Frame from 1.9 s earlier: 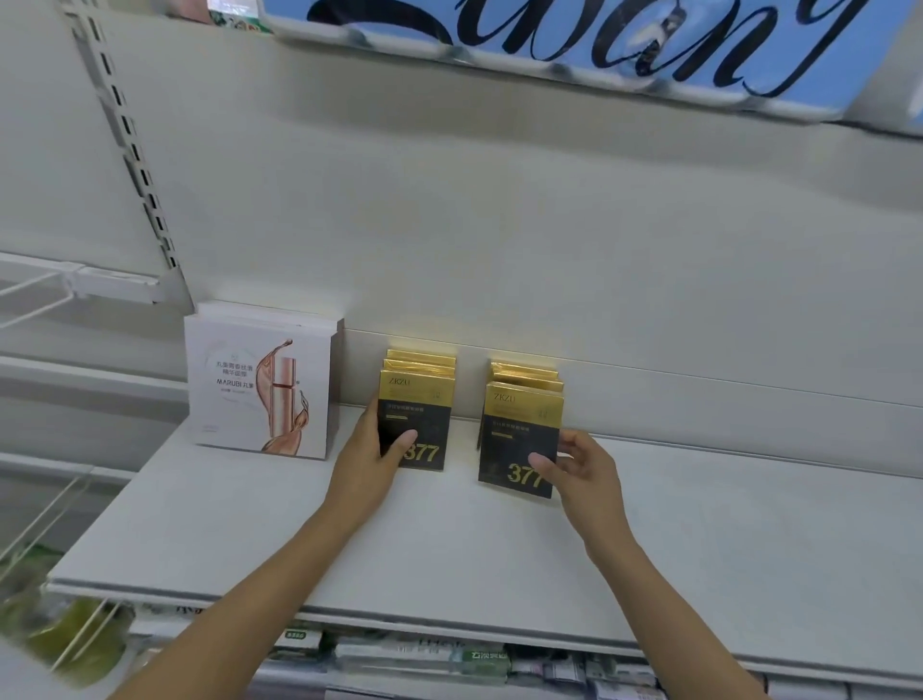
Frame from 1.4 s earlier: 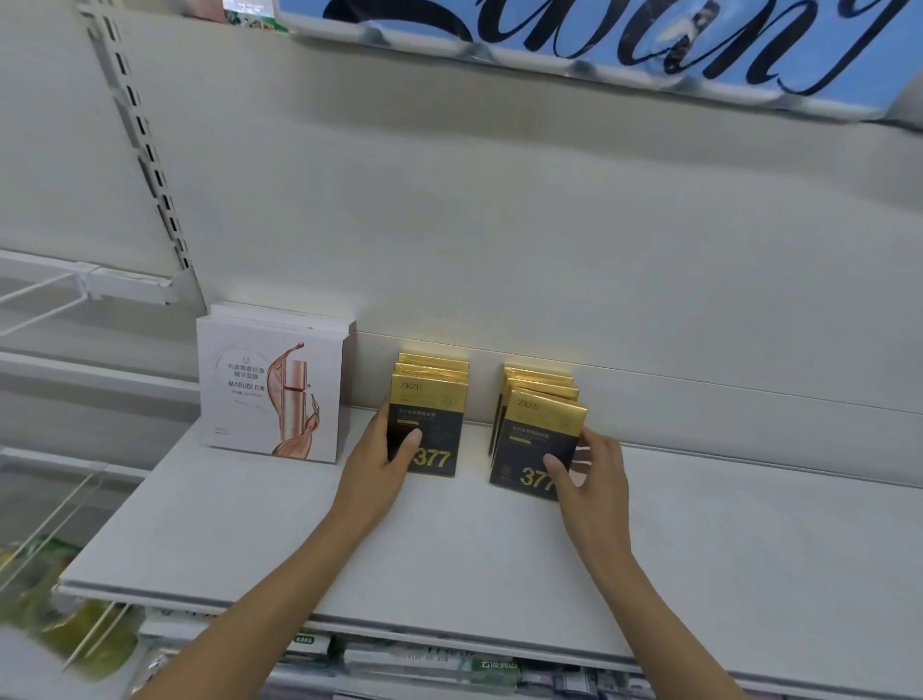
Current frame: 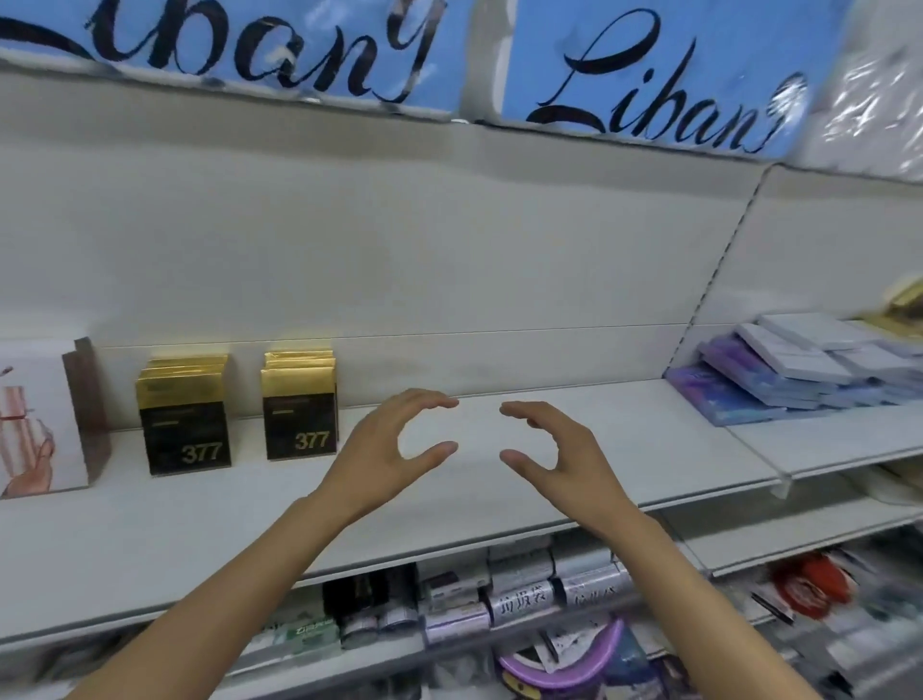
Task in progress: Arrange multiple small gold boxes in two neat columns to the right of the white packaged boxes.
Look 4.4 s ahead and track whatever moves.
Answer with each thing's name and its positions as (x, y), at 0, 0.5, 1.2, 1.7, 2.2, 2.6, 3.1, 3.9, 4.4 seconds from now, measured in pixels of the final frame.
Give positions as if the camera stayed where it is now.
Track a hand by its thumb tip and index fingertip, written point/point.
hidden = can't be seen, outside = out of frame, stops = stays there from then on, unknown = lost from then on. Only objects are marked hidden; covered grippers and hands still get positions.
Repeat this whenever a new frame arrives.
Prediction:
gold and black 377 box: hidden (917, 303) (917, 303) (917, 303) (917, 303) outside outside (898, 287) (775, 347)
gold and black 377 box: hidden outside outside outside outside outside outside outside (815, 359)
left hand: (458, 441)/(457, 404) (732, 488)/(733, 449) (888, 416)/(890, 385) outside outside outside outside outside (847, 367)/(804, 367)
right hand: (504, 449)/(503, 408) (779, 503)/(770, 459) outside/(916, 398) outside outside outside outside outside (837, 354)/(824, 344)

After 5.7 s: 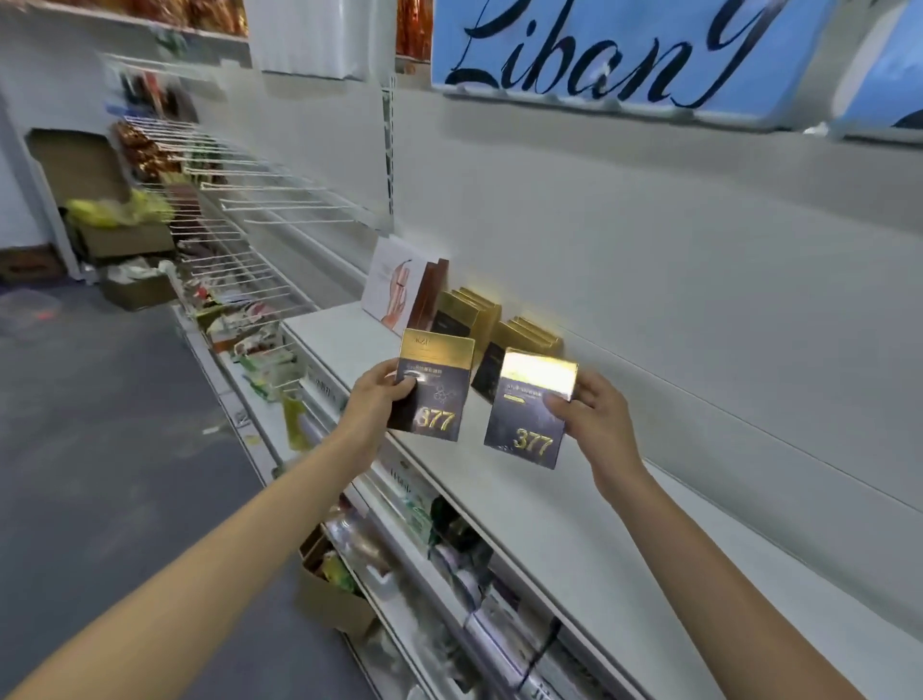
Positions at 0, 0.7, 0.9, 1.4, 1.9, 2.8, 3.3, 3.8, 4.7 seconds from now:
gold and black 377 box: (431, 385) (438, 331) (435, 335) (447, 342) stops
gold and black 377 box: (529, 408) (500, 378) (494, 382) (487, 384) (488, 378) (491, 371) stops
left hand: (409, 384)/(417, 367) (426, 319)/(427, 298) (433, 337)/(428, 302) (441, 339)/(445, 307) (431, 327)/(445, 320) (430, 326)/(445, 317) (417, 314)/(426, 295) (519, 433)/(548, 403) unknown
right hand: (547, 397)/(556, 375) (512, 367)/(527, 358) (504, 374)/(519, 366) (496, 376)/(511, 368) (499, 371)/(514, 361) (496, 365)/(516, 352) (507, 371)/(542, 358) (560, 481)/(595, 451) unknown

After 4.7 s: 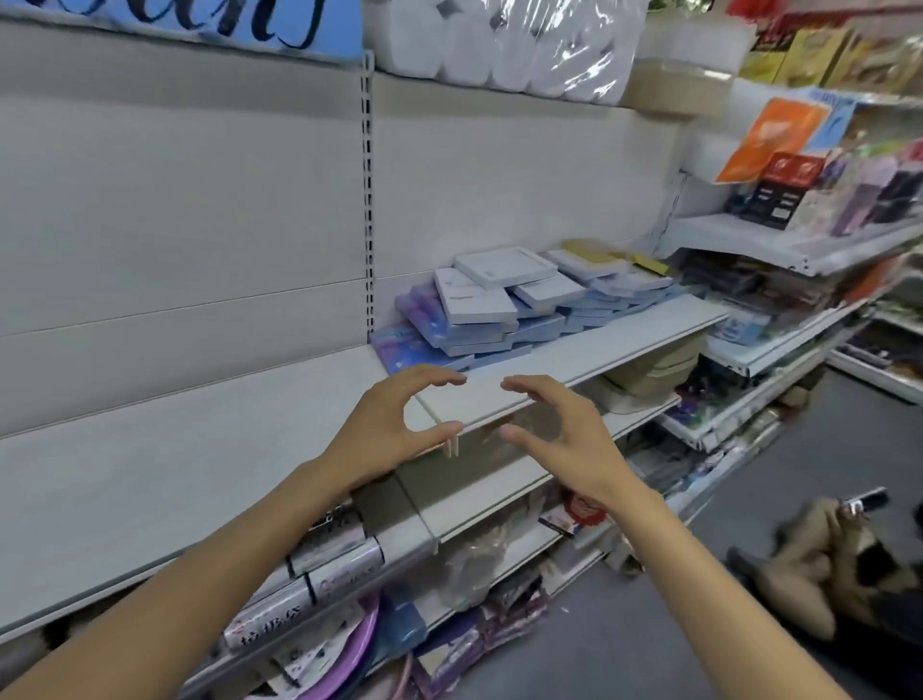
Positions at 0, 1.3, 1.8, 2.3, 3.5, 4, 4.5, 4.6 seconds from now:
gold and black 377 box: (594, 251) (632, 239) (642, 235) (607, 237) outside outside outside outside
gold and black 377 box: (648, 264) (689, 248) (693, 228) (640, 236) outside outside outside outside
left hand: (464, 426)/(465, 383) (614, 249)/(579, 237) (620, 253)/(595, 243) (558, 251)/(559, 248) outside outside outside outside
right hand: (499, 424)/(504, 381) (681, 260)/(676, 271) (672, 254)/(674, 249) (616, 261)/(616, 246) outside outside outside outside

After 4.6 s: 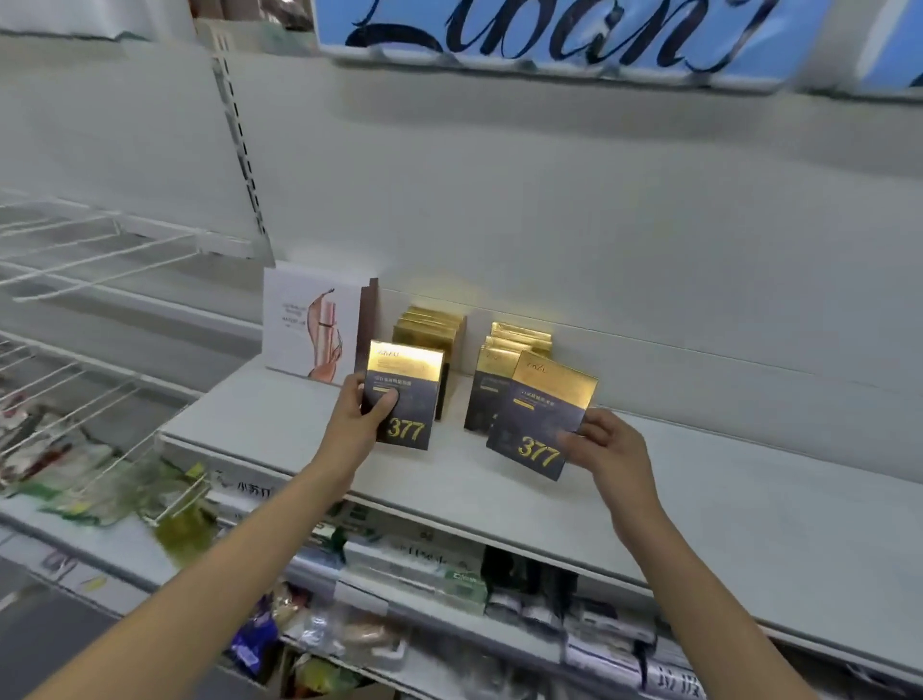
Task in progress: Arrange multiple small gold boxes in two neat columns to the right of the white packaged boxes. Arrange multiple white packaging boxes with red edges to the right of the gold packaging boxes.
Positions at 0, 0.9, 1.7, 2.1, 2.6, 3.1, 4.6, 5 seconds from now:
gold and black 377 box: (541, 414) (518, 429) (501, 408) stops
left hand: (392, 393)/(382, 379) (406, 375)/(400, 353) (402, 377)/(405, 354) (401, 377)/(401, 356) (451, 382)/(454, 344) (737, 524)/(745, 478) outside outside
right hand: (558, 440)/(559, 419) (531, 447)/(537, 427) (500, 409)/(511, 390) (500, 403)/(517, 386) (564, 425)/(574, 392) (805, 561)/(816, 501) outside outside

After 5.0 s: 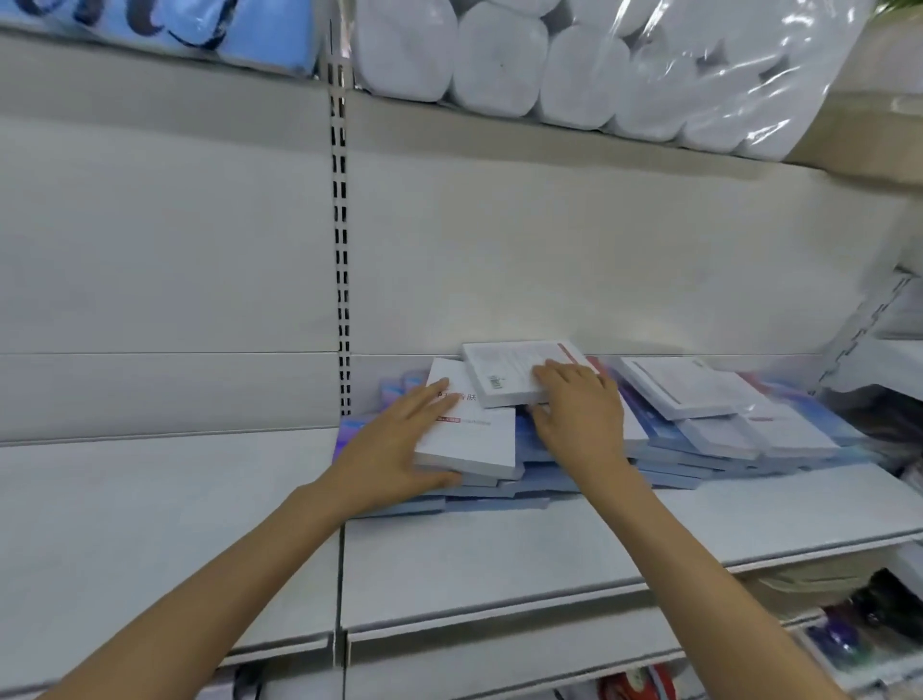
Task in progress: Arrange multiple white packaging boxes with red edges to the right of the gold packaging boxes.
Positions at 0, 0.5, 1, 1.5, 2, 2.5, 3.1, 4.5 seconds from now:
white box with red edge: (469, 421) (456, 420) (418, 441) (386, 453) (167, 466) outside outside outside
white box with red edge: (528, 369) (546, 337) (481, 425) (415, 454) (234, 432) outside outside outside
left hand: (461, 478)/(456, 390) (444, 433)/(409, 407) (408, 452)/(402, 441) (376, 467)/(364, 463) (245, 508)/(183, 448) outside outside outside
right hand: (540, 406)/(543, 381) (587, 327)/(575, 336) (505, 430)/(501, 423) (441, 459)/(444, 426) (226, 528)/(253, 472) outside outside outside

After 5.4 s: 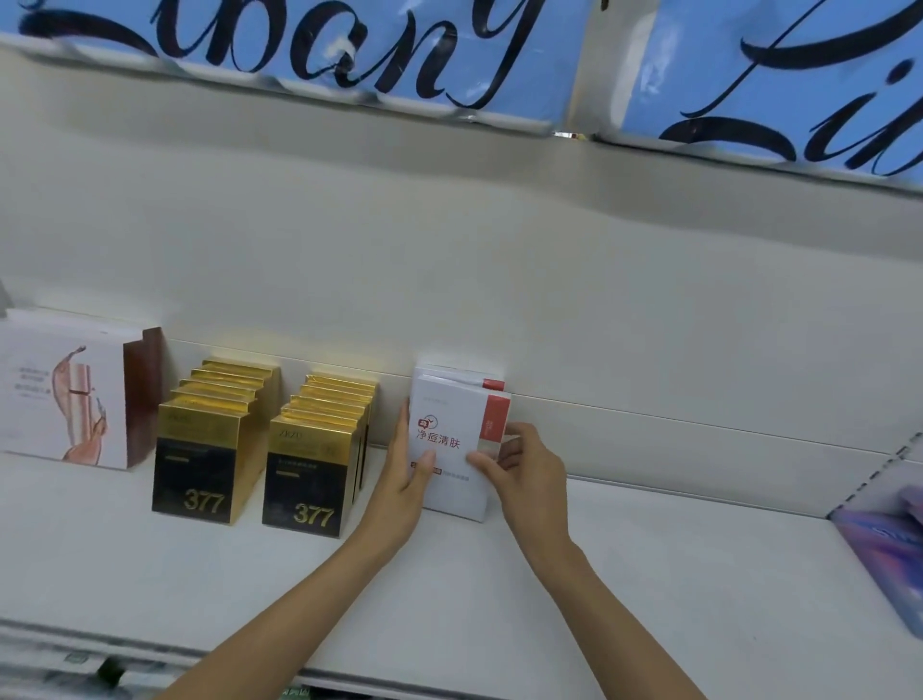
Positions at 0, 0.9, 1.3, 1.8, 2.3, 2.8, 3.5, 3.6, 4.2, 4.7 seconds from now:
left hand: (437, 446)/(414, 404) (429, 432)/(418, 406) (532, 462)/(539, 422) outside outside outside outside outside outside outside
right hand: (470, 451)/(494, 432) (487, 438)/(488, 411) (591, 493)/(595, 457) outside outside outside outside outside outside outside

